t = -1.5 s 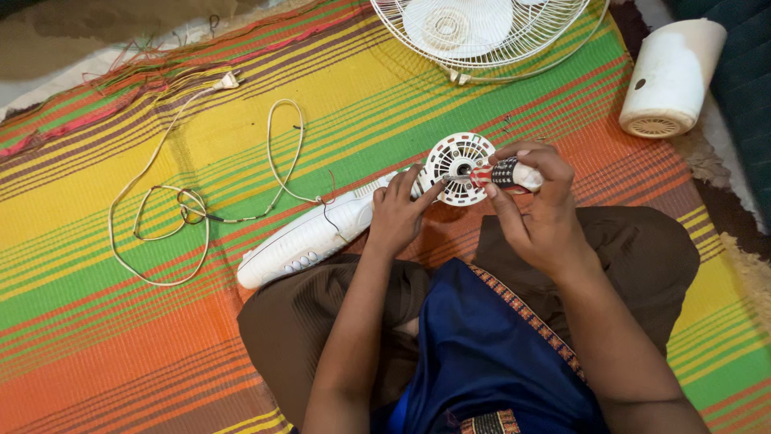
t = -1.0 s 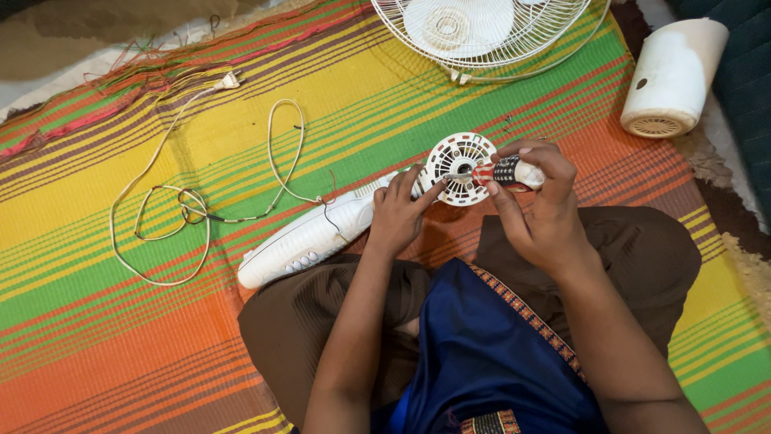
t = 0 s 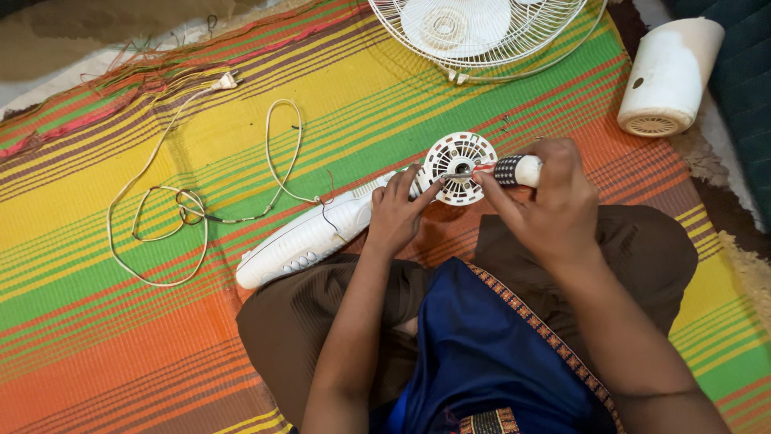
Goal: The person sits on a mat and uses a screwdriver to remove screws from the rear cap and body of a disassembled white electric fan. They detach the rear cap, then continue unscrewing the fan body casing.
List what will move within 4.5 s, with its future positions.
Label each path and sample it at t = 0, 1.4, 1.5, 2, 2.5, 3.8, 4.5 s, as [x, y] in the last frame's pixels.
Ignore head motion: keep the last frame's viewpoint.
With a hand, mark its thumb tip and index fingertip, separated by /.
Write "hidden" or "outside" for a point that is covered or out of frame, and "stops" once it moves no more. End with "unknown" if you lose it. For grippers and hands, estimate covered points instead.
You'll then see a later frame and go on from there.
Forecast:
screwdriver with stars-and-stripes handle: [494, 172] [487, 180] [482, 178] [486, 179] [479, 178] [481, 184] [480, 191]
right hand: [478, 174]/[530, 148] [481, 187]/[513, 167] [477, 197]/[486, 175] [498, 204]/[517, 163] [465, 193]/[493, 173] [492, 184]/[535, 174] [487, 212]/[538, 195]

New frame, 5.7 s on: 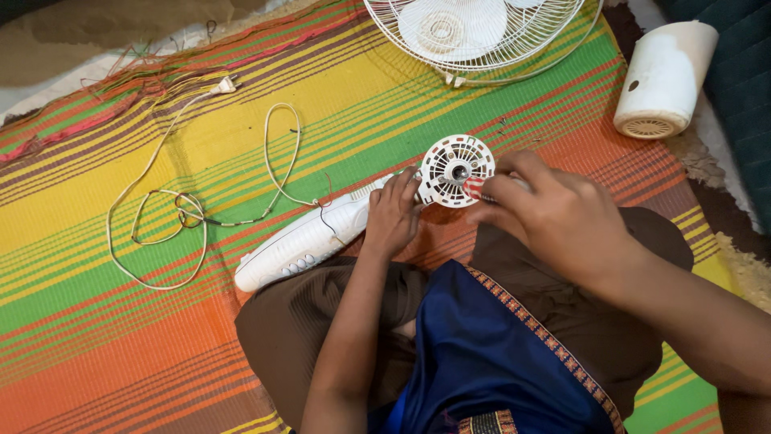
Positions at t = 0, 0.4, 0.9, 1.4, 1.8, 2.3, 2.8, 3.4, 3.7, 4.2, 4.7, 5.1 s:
screwdriver with stars-and-stripes handle: [477, 188] [483, 189] [479, 186] [479, 191] [475, 184] [483, 189] [474, 183] [478, 178] [470, 192] [516, 199] stops
left hand: [420, 207]/[417, 178] [421, 207]/[417, 179] [421, 206]/[418, 179] [420, 206]/[419, 177] [420, 206]/[420, 177] [420, 204]/[419, 176] [419, 206]/[429, 180] stops
right hand: [473, 217]/[487, 186] [487, 204]/[529, 185] [492, 213]/[502, 179] [483, 222]/[489, 189] [518, 216]/[480, 187] [479, 207]/[503, 165] [466, 195]/[514, 176] [470, 187]/[515, 168] [477, 219]/[481, 184] [529, 224]/[553, 180] [530, 221]/[543, 186] [531, 224]/[542, 187]

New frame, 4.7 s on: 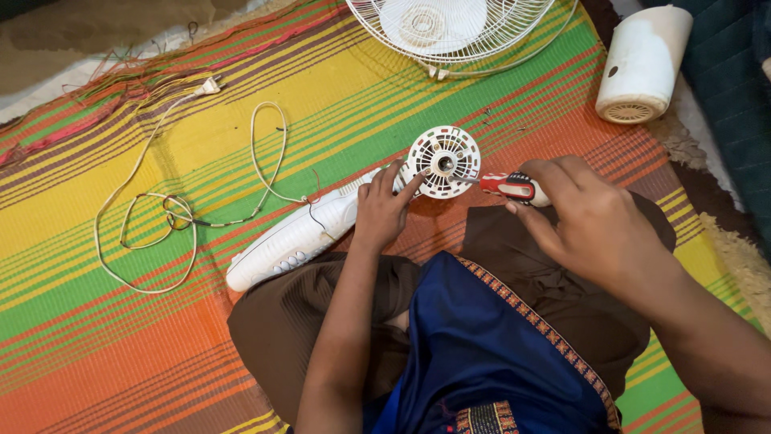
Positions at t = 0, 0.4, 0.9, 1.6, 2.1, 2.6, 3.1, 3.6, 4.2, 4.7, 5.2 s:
screwdriver with stars-and-stripes handle: [498, 184] [498, 185] [491, 186] [524, 156] [519, 162] [517, 164] [516, 161] [514, 163] [512, 162] [491, 156] [492, 141]
right hand: [516, 208]/[527, 173] [517, 211]/[526, 174] [539, 223]/[497, 196] [560, 180]/[542, 154] [558, 185]/[538, 156] [553, 185]/[534, 161] [555, 185]/[539, 151] [552, 185]/[536, 153] [546, 183]/[535, 151] [519, 193]/[508, 179] [523, 157]/[524, 151]

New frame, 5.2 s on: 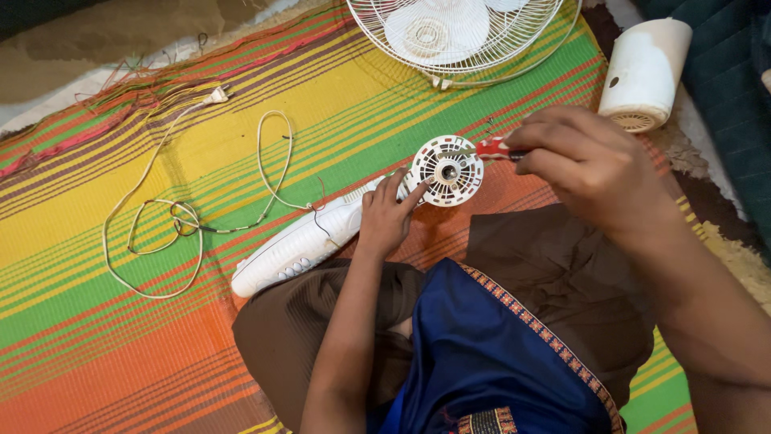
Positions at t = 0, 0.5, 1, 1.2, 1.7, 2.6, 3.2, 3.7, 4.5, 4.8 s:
screwdriver with stars-and-stripes handle: [494, 149] [482, 155] [480, 150] [480, 149] [480, 149] [463, 141] [463, 147] [497, 145] [630, 170] [631, 196]
left hand: [409, 205]/[425, 181] [408, 206]/[426, 181] [409, 207]/[426, 182] [410, 207]/[427, 182] [409, 206]/[426, 182] [408, 205]/[426, 180] [410, 206]/[426, 180] [409, 207]/[425, 177] [415, 210]/[404, 180] [413, 210]/[403, 182]
right hand: [525, 166]/[526, 160] [510, 164]/[511, 163] [516, 157]/[508, 157] [510, 157]/[508, 157] [509, 155]/[507, 157] [463, 154]/[474, 129] [472, 165]/[500, 132] [487, 161]/[504, 123] [610, 167]/[613, 158] [608, 180]/[611, 165]

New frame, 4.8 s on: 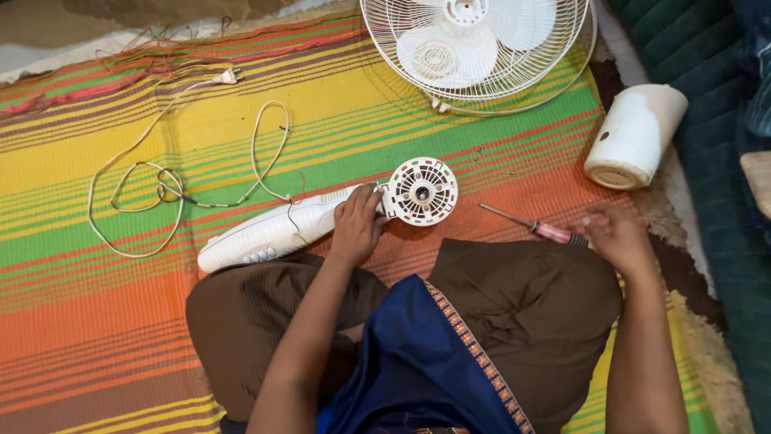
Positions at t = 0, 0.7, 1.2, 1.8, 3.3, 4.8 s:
white fan body with motor: [328, 216] [332, 214] [330, 214] [328, 214] [332, 208] [336, 195]
white ribbed casing cover with buttons: [267, 236] [267, 236] [267, 236] [267, 236] [268, 228] [270, 214]
left hand: [384, 219]/[379, 191] [385, 219]/[379, 189] [386, 217]/[379, 188] [384, 219]/[377, 189] [365, 194]/[375, 172] [326, 229]/[319, 196]
right hand: [579, 228]/[584, 213] [551, 281]/[554, 264] [528, 315]/[532, 301] [517, 318]/[523, 312] [429, 222]/[432, 155] [428, 193]/[428, 169]

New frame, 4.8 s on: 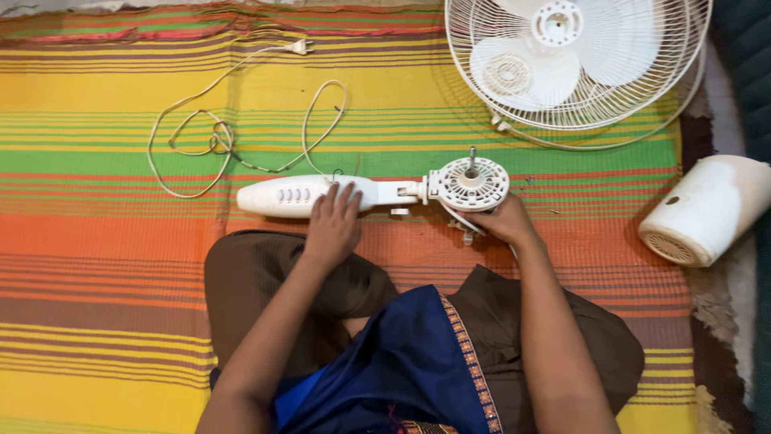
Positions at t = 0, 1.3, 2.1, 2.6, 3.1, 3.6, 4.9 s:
white fan body with motor: [373, 194] [432, 198] [429, 203] [424, 200] [421, 201] [396, 196] [409, 201]
white ribbed casing cover with buttons: [307, 195] [368, 187] [372, 188] [367, 186] [363, 182] [336, 176] [340, 157]
left hand: [356, 225]/[357, 192] [337, 202]/[349, 169] [354, 188]/[355, 181] [362, 218]/[353, 209] [308, 199]/[307, 189] [271, 187]/[268, 181] [280, 173]/[273, 163]
right hand: [465, 216]/[472, 192] [540, 220]/[546, 210] [544, 217]/[548, 216] [542, 221]/[569, 215] [519, 232]/[557, 213] [386, 213]/[402, 185] [339, 188]/[359, 143]

